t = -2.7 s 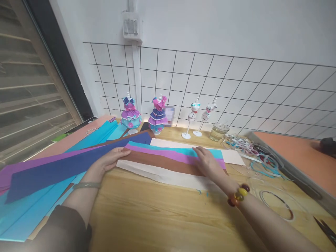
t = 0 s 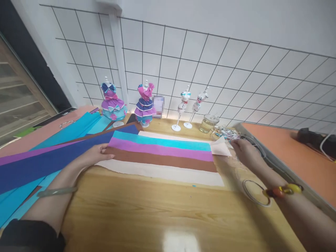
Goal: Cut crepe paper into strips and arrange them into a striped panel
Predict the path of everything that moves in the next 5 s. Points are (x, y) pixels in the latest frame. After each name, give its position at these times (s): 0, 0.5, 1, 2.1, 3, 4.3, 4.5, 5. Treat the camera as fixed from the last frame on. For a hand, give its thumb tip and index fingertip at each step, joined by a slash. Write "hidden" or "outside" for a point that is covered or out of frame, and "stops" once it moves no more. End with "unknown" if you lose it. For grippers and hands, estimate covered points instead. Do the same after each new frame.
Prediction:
small pale paper scrap: (225, 146) (239, 127) hidden hidden hidden hidden hidden hidden
left hand: (116, 156)/(120, 144) (117, 153)/(119, 144) (116, 155)/(119, 144) (116, 155)/(119, 144) (116, 156)/(115, 139) unknown
right hand: (230, 143)/(230, 147) (239, 129)/(235, 129) unknown

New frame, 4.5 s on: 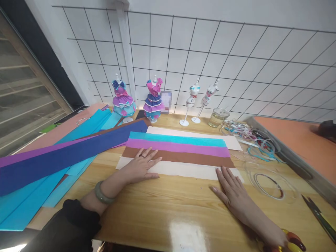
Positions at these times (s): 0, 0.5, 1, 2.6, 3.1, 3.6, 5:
wide navy crepe paper sheet: (71, 153) (71, 153) (71, 153) (85, 139) (147, 155) (145, 160) (148, 157)
left hand: (158, 177)/(163, 158) (156, 163)/(156, 147) (156, 168)/(156, 150) (91, 129)/(95, 127) (143, 149)/(146, 148) (140, 144)/(141, 142) unknown
right hand: (213, 191)/(217, 171) (183, 160)/(187, 146) (173, 161)/(173, 147) (173, 161)/(172, 149) (186, 145)/(182, 144) (180, 151)/(178, 144) (180, 150)/(176, 148)

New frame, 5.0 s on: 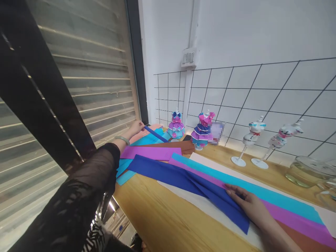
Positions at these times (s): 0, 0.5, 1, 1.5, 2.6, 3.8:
wide navy crepe paper sheet: (186, 181) (186, 181) (186, 181) (207, 186) (231, 239) (216, 207)
narrow navy crepe paper strip: hidden (146, 127) (149, 148) stops

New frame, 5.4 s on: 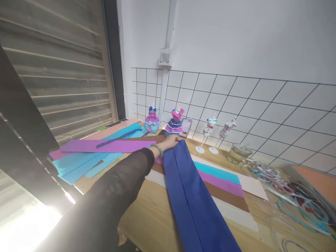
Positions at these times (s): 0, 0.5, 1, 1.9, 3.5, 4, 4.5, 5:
wide navy crepe paper sheet: hidden (195, 194) (195, 199) (192, 188) (195, 189) stops

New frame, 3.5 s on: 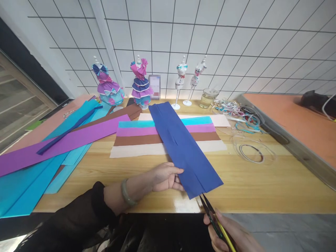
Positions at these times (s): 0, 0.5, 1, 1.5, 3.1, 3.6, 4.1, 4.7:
wide navy crepe paper sheet: (182, 146) (182, 146) (183, 147) (182, 147) (177, 137) (176, 138) stops
black and yellow scissors: (215, 220) (214, 217) (213, 215) (235, 218) (204, 184) hidden hidden (198, 187)
left hand: (185, 171)/(192, 172) (185, 175)/(191, 175) (187, 180)/(191, 180) (185, 179)/(189, 177) (178, 162)/(183, 160) stops
right hand: (214, 208)/(204, 224) (211, 206)/(200, 222) (207, 201)/(199, 215) (225, 204)/(221, 218) (204, 179)/(199, 199) unknown

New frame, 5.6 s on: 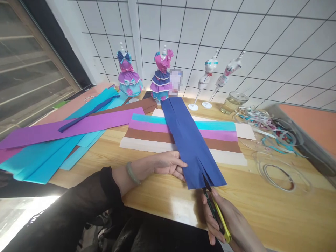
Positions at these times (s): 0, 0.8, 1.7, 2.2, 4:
left hand: (191, 167)/(195, 165) (190, 167)/(195, 164) (190, 166)/(196, 164) (190, 167)/(195, 164) (192, 160)/(195, 162)

